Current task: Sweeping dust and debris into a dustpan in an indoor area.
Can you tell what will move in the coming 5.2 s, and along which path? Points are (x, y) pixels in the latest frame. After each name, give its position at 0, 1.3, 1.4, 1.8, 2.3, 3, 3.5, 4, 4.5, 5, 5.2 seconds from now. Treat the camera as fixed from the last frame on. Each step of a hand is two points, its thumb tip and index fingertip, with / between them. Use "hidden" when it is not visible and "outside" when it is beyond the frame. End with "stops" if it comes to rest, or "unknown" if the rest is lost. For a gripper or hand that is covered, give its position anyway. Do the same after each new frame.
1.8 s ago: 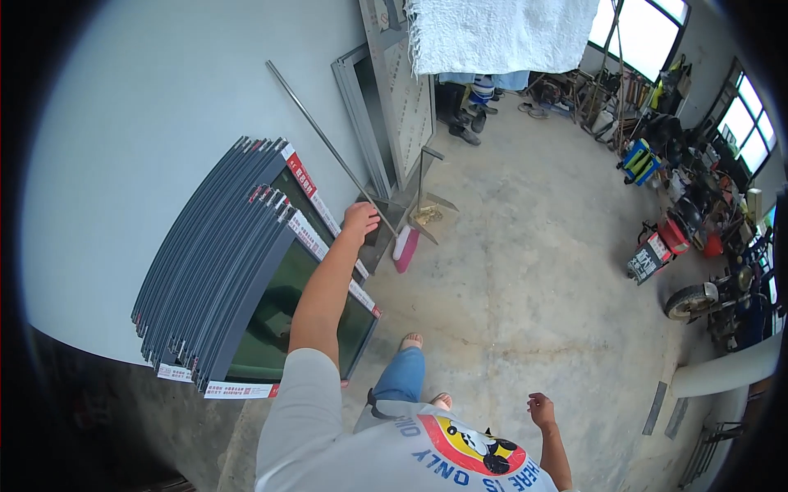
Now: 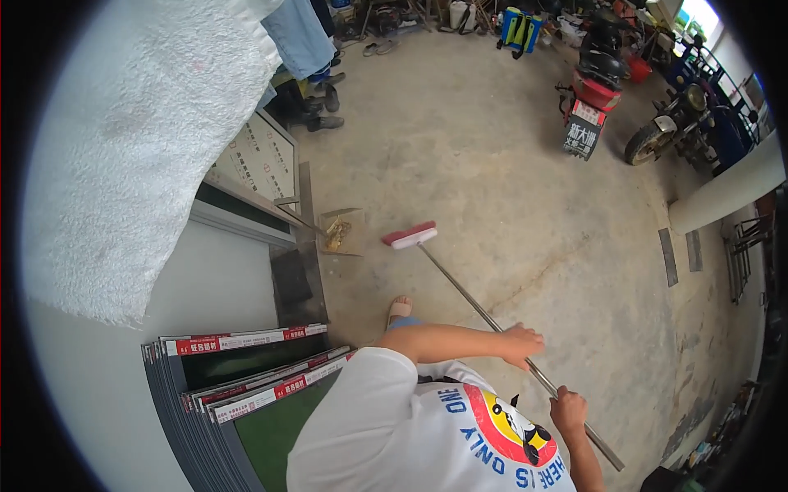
pink broom with metal handle: (485, 316) (455, 204) (457, 189) (423, 183) (504, 327) outside outside outside outside outside outside
long-handled metal dustpan: (335, 234) (347, 243) (356, 254) (416, 309) (489, 377) (516, 454) outside outside outside outside outside
left hand: (527, 366)/(535, 351) (327, 249)/(321, 252) (338, 269)/(334, 272) (451, 362)/(456, 366) (556, 399)/(557, 400) (569, 481)/(571, 479) outside outside outside outside outside
right hand: (552, 402)/(562, 400) (522, 268)/(527, 271) (531, 239)/(541, 243) (459, 194)/(460, 193) (537, 259)/(544, 257) (487, 466)/(491, 462) outside outside outside outside outside

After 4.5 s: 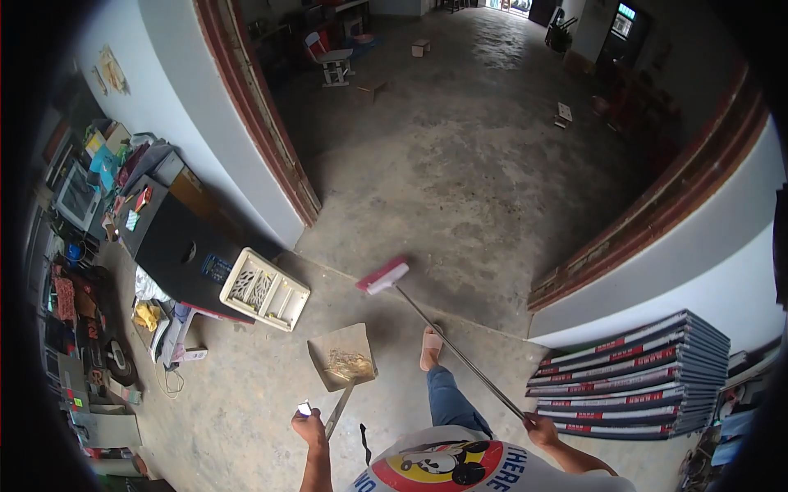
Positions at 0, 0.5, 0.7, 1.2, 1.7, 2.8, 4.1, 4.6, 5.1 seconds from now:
pink broom with metal handle: (451, 346) (424, 194) (433, 214) (460, 335) (387, 233) (426, 213) (476, 203) (417, 104) (426, 94)
long-handled metal dustpan: (345, 362) (372, 263) (374, 244) (338, 233) (311, 234) (332, 197) (351, 136) (354, 120) (365, 100)
left hand: (314, 411)/(313, 414) (318, 320)/(314, 323) (316, 285)/(313, 286) (303, 256)/(298, 259) (281, 256)/(276, 260) (301, 231)/(298, 235) (322, 147)/(318, 149) (329, 123)/(329, 129) (343, 99)/(340, 105)
right hand: (525, 422)/(524, 417) (453, 233)/(453, 235) (473, 265)/(473, 266) (510, 432)/(512, 434) (435, 296)/(435, 294) (481, 282)/(483, 288) (520, 245)/(523, 249) (445, 132)/(444, 129) (453, 113)/(449, 112)

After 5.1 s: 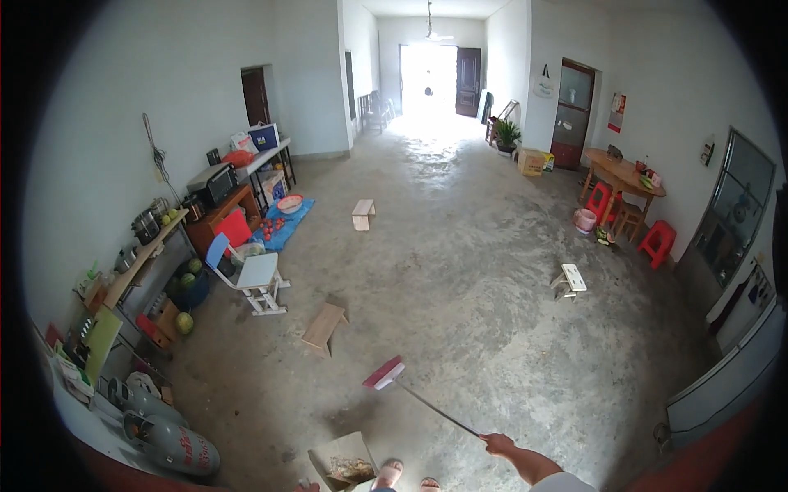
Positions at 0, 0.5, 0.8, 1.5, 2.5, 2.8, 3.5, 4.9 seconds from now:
pink broom with metal handle: (431, 406) (471, 468) (468, 461) (448, 423) outside (407, 481) outside outside
long-handled metal dustpan: (345, 466) (347, 435) (344, 427) (344, 435) (406, 423) (406, 421) (404, 420) (385, 424)
left hand: (314, 482)/(313, 488) (320, 442)/(319, 444) (317, 433)/(314, 435) (309, 442)/(306, 447) (397, 432)/(391, 425) (408, 436)/(403, 429) (401, 429)/(397, 422) (369, 239)/(361, 195)
right hand: (490, 448)/(480, 438) outside outside (495, 480)/(490, 469) outside outside outside outside

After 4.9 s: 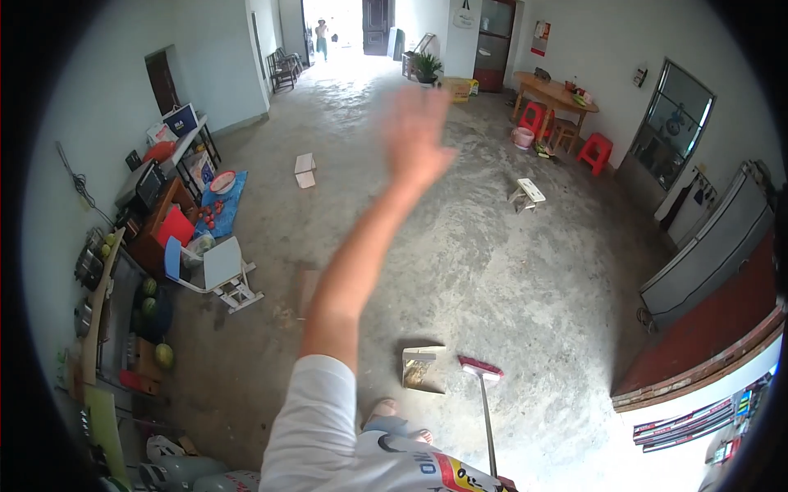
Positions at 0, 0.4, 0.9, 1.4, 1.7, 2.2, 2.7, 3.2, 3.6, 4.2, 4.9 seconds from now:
pink broom with metal handle: (488, 421) (475, 398) (458, 365) (490, 391) (501, 407) (531, 387) (556, 320) (574, 276) (573, 275) (574, 275) (566, 273)
long-handled metal dustpan: (422, 369) (422, 369) (422, 369) (423, 360) (422, 365) (424, 366) (456, 322) (482, 295) (488, 296) (490, 297) (494, 296)
left hand: (427, 170)/(422, 119) (313, 425)/(390, 457) (234, 256)/(257, 287) (415, 374)/(420, 362) (418, 364)/(424, 338) (432, 346)/(427, 346) (467, 298)/(460, 305) (504, 267)/(499, 270) (514, 278)/(510, 278) (531, 268)/(525, 270) (525, 271)/(512, 282)
right hand: (489, 477)/(486, 479) (471, 452)/(469, 452) (446, 460)/(444, 460) (466, 454)/(471, 455) (487, 486)/(485, 491) (528, 469)/(527, 474) (554, 403)/(553, 400) (582, 325)/(580, 329) (589, 326)/(588, 328) (612, 308)/(613, 312) (597, 301)/(594, 305)

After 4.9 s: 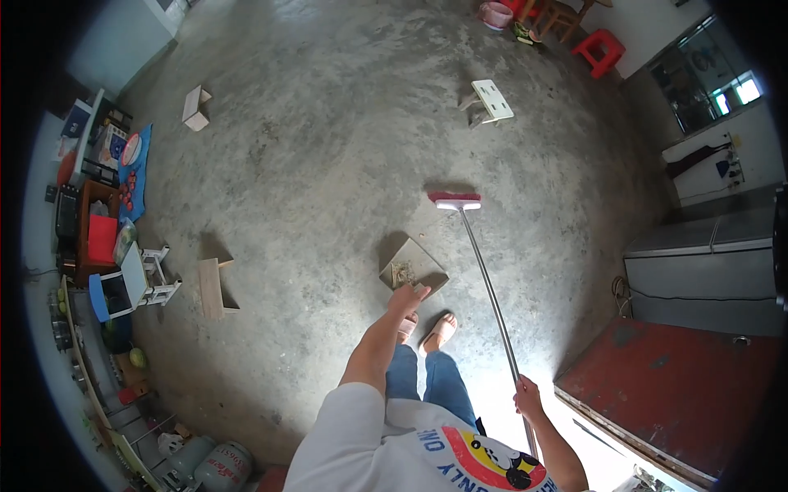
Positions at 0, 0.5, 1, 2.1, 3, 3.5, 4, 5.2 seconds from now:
pink broom with metal handle: (496, 309) (457, 370) (470, 326) (393, 385) (420, 347) (432, 324) (429, 312) (379, 307)
long-handled metal dustpan: (411, 271) (383, 273) (363, 313) (287, 320) (329, 320) stops
left hand: (431, 293)/(414, 298) (420, 289)/(404, 293) (333, 352)/(323, 355) (248, 349)/(245, 349) (291, 361)/(283, 364) (338, 284)/(335, 282) (411, 247)/(409, 257) (337, 202)/(340, 212)
right hand: (519, 384)/(517, 379) (524, 466)/(520, 470) (495, 416)/(502, 403) (383, 452)/(391, 446) (415, 430)/(417, 432) (432, 443)/(434, 437) (457, 460)/(462, 452) (482, 486)/(485, 486)

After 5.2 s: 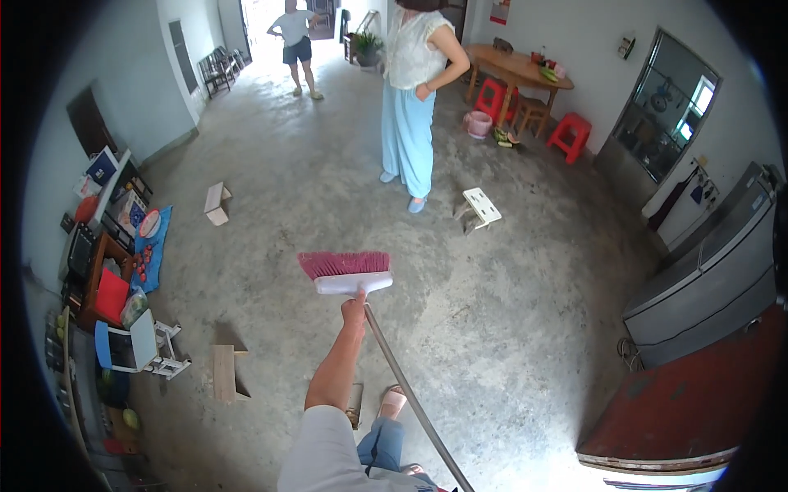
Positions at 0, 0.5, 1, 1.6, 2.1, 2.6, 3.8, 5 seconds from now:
pink broom with metal handle: (400, 376) (397, 444) (390, 450) (408, 445) (413, 457) (425, 460) outside outside
long-handled metal dustpan: (355, 407) (355, 407) (355, 407) (355, 407) (330, 408) (332, 409) (417, 457) (495, 410)
left hand: (362, 292)/(363, 300) (352, 353)/(351, 360) (355, 352)/(357, 354) (275, 406)/(258, 394) (314, 441)/(299, 428) (328, 435)/(322, 433) (361, 439)/(356, 439) (468, 406)/(466, 402)

